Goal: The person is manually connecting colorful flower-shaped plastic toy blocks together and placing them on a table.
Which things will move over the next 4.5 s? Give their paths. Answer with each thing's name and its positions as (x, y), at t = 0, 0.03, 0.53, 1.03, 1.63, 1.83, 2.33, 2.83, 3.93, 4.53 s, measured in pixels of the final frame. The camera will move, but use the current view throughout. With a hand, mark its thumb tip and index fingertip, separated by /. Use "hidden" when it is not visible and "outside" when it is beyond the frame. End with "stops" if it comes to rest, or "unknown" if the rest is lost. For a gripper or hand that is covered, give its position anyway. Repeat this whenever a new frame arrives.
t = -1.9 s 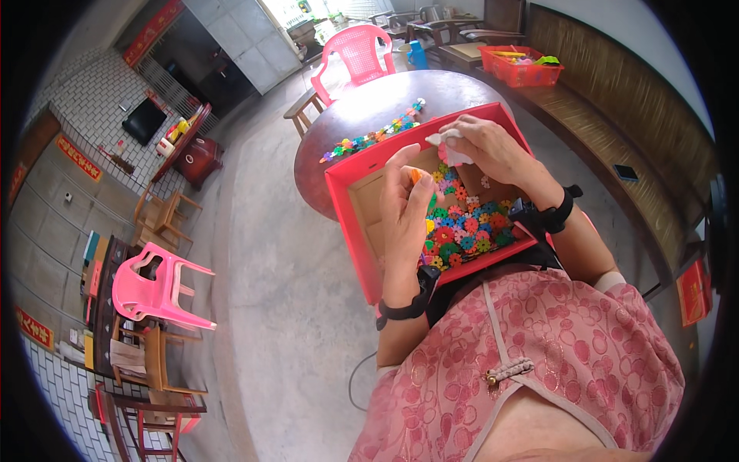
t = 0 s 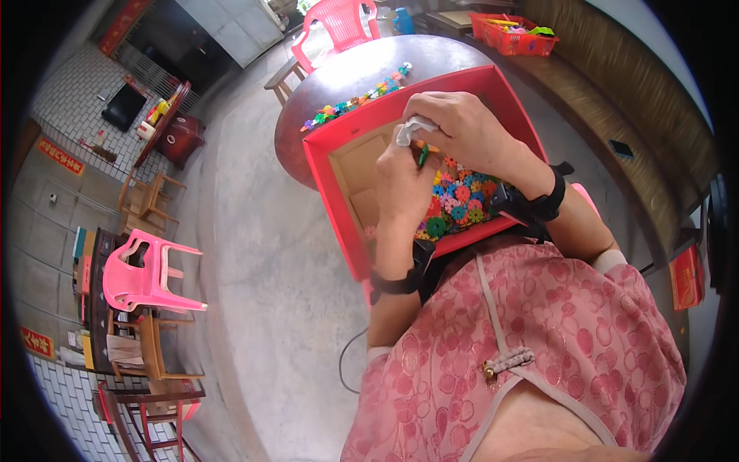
crumpled white wipe: (412, 128) (413, 126) (421, 142) (450, 127) (463, 98) (422, 147) (459, 150) (439, 149) (442, 135) (469, 134)
short chain of colorful flower blocks: (423, 159) (424, 159) (410, 161) (414, 158) (433, 177) (440, 195) (435, 208) (426, 207) (427, 175) (429, 182)
orange flower block: hidden hidden (402, 120) (420, 130) (424, 134) (427, 146) (434, 176) (417, 164) hidden (446, 160)
left hand: (436, 148)/(417, 129) (438, 148)/(419, 129) (424, 143)/(400, 122) (424, 143)/(401, 117) (446, 150)/(426, 110) (446, 158)/(447, 136) (455, 189)/(460, 166) (452, 185)/(450, 155) (450, 161)/(437, 133) (446, 176)/(446, 147)
right hand: (415, 127)/(412, 113) (416, 124)/(415, 111) (419, 138)/(408, 122) (438, 121)/(432, 102) (463, 81)/(440, 66) (417, 160)/(398, 117) (438, 153)/(442, 142) (418, 176)/(429, 146) (431, 147)/(434, 121) (443, 138)/(449, 123)

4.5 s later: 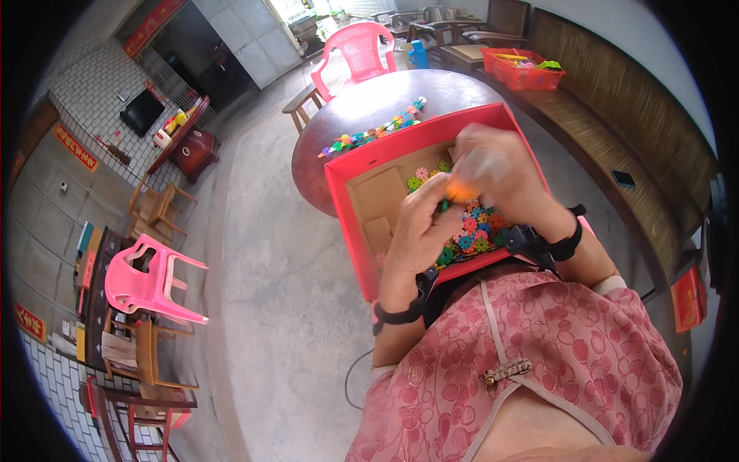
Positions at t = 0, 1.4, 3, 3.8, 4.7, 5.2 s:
crumpled white wipe: (483, 166) (430, 173) (429, 160) (466, 145) (420, 184) (447, 152)
short chain of colorful flower blocks: (443, 210) (410, 201) (433, 188) (447, 193) (403, 209) (417, 204)
left hand: (459, 205)/(461, 179) (431, 179)/(401, 143) (452, 174)/(434, 148) (460, 193)/(445, 159) (441, 183)/(432, 166) (444, 189)/(432, 169)
right hand: (460, 170)/(465, 156) (419, 189)/(401, 153) (421, 194)/(405, 137) (454, 154)/(436, 148) (432, 186)/(412, 164) (446, 164)/(429, 149)

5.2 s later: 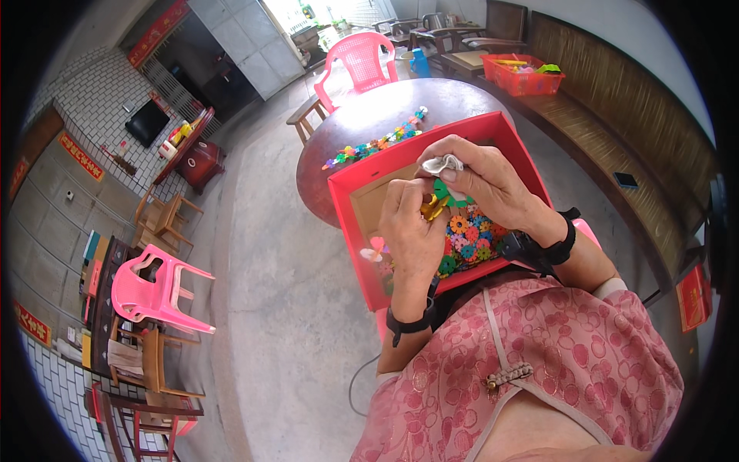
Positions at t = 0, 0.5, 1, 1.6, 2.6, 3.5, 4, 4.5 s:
crumpled white wipe: (442, 165) (443, 178) (447, 176) (446, 179) (457, 183) (439, 152) (438, 195) (447, 187)
short chain of colorful flower blocks: (416, 216) (420, 222) (416, 213) (435, 215) (441, 221) (409, 233) (452, 229) (464, 231)
green flower block: (448, 192) (451, 194) (425, 180) (455, 205) (462, 207) hidden hidden hidden
yellow flower block: hidden hidden hidden hidden hidden (392, 201) (419, 177) (444, 155)
yellow flower block: hidden hidden hidden hidden hidden (403, 218) (452, 213) (466, 199)
left hand: (442, 201)/(430, 182) (440, 198)/(429, 188) (431, 189)/(417, 180) (450, 199)/(441, 177) (455, 208)/(444, 160) (362, 187)/(377, 154) (436, 196)/(419, 145) (479, 206)/(472, 186)
right hand: (441, 177)/(425, 163) (447, 177)/(434, 167) (445, 177)/(437, 162) (443, 187)/(443, 169) (449, 195)/(441, 186) (444, 158)/(435, 143) (446, 187)/(432, 182) (450, 180)/(445, 174)

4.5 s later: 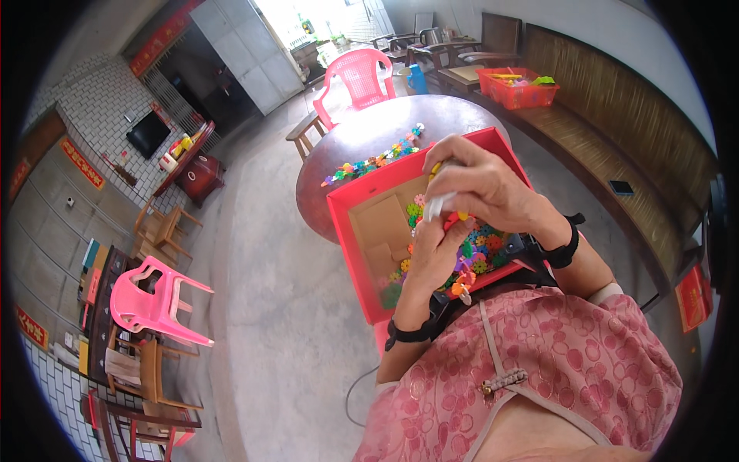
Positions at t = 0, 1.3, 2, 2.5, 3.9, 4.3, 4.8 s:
crumpled white wipe: (440, 203) (461, 179) (481, 162) (474, 178) (489, 175) (481, 186) (470, 201)
short chain of colorful flower blocks: (458, 245) (457, 239) (463, 238) (467, 267) (436, 246) (396, 286) (411, 269)
yellow flower block: (438, 172) (459, 200) (467, 197) (480, 214) (412, 201) (337, 272) (371, 243)
yellow flower block: (461, 214) (466, 217) (468, 223) (469, 230) (425, 229) (369, 280) (391, 266)
left hand: (473, 221)/(466, 201) (479, 220)/(456, 190) (490, 234)/(465, 197) (472, 244)/(488, 224) (446, 234)/(439, 198) (358, 288)/(391, 242) (399, 290)/(398, 213)
right hand: (443, 197)/(438, 191) (463, 181)/(463, 169) (487, 155)/(474, 156) (479, 162)/(468, 174) (504, 177)/(477, 153) (634, 424)/(612, 453) (627, 423)/(597, 448)

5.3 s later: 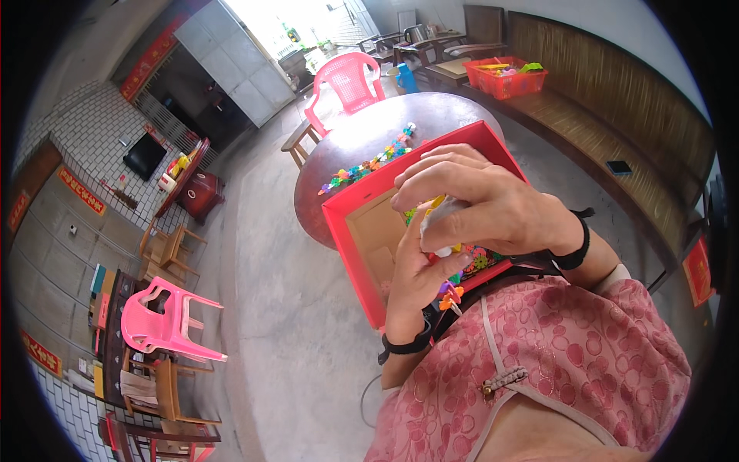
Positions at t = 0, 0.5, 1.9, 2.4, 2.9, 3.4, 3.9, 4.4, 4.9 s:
crumpled white wipe: (443, 219) (441, 178) (446, 220) (585, 158) (460, 195) (432, 232) (476, 187) (487, 178) (484, 181)
short chain of colorful flower blocks: (443, 261) (463, 256) (442, 243) (430, 272) (401, 239) (438, 244) (492, 238) (486, 235) (475, 234)
yellow flower block: (436, 203) (458, 204) hidden (584, 138) hidden hidden hidden hidden hidden
yellow flower block: (430, 244) (464, 222) (439, 240) (432, 265) (399, 230) (438, 221) (473, 213) (481, 203) (490, 194)
left hand: (458, 246)/(440, 200) (477, 228)/(464, 194) (459, 228)/(444, 211) (458, 265)/(452, 216) (419, 218)/(389, 185) (450, 241)/(382, 183) (507, 242)/(482, 201) (504, 230)/(483, 197) (492, 228)/(483, 204)
right hand: (446, 236)/(439, 236) (448, 170)/(440, 160) (440, 226)/(444, 206) (596, 106)/(561, 120) (457, 190)/(447, 178) (435, 227)/(415, 209) (460, 190)/(467, 178) (475, 186)/(485, 178) (466, 191)/(471, 177)

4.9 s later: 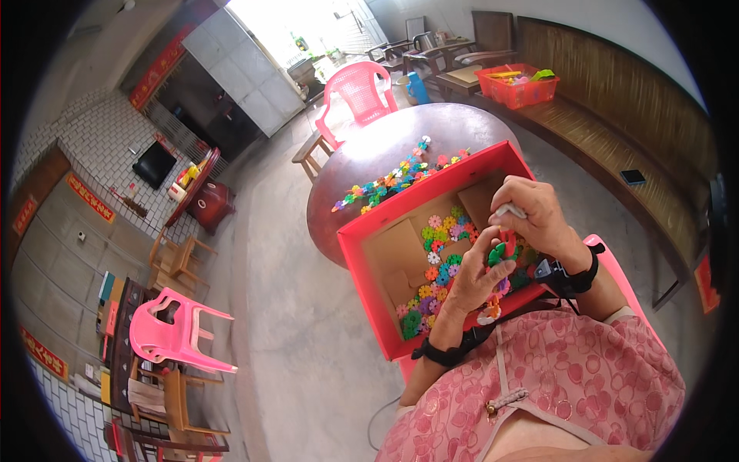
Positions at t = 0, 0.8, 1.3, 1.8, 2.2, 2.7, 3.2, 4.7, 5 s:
crumpled white wipe: (510, 211) (551, 192) (542, 195) (514, 199) (511, 201) (518, 200) (479, 225) (494, 198) (492, 197)
short chain of colorful flower blocks: (499, 266) (515, 245) (493, 224) (494, 243) (491, 241) (497, 238) (477, 258) (483, 241) (479, 229)
yellow flower block: (515, 224) (530, 208) (525, 206) (505, 214) (501, 215) (508, 206) (470, 226) hidden hidden
left hand: (516, 259)/(506, 231) (513, 276)/(513, 239) (478, 240)/(473, 212) (498, 253)/(490, 231) (499, 249)/(489, 227) (509, 249)/(495, 228) (495, 239)/(484, 226) (469, 223)/(453, 205) (485, 234)/(468, 204)
right hand: (492, 222)/(497, 207) (534, 192)/(532, 187) (537, 199)/(524, 191) (503, 200)/(495, 195) (514, 201)/(494, 184) (510, 202)/(501, 189) (469, 232)/(477, 217) (477, 214)/(475, 196) (485, 200)/(475, 193)

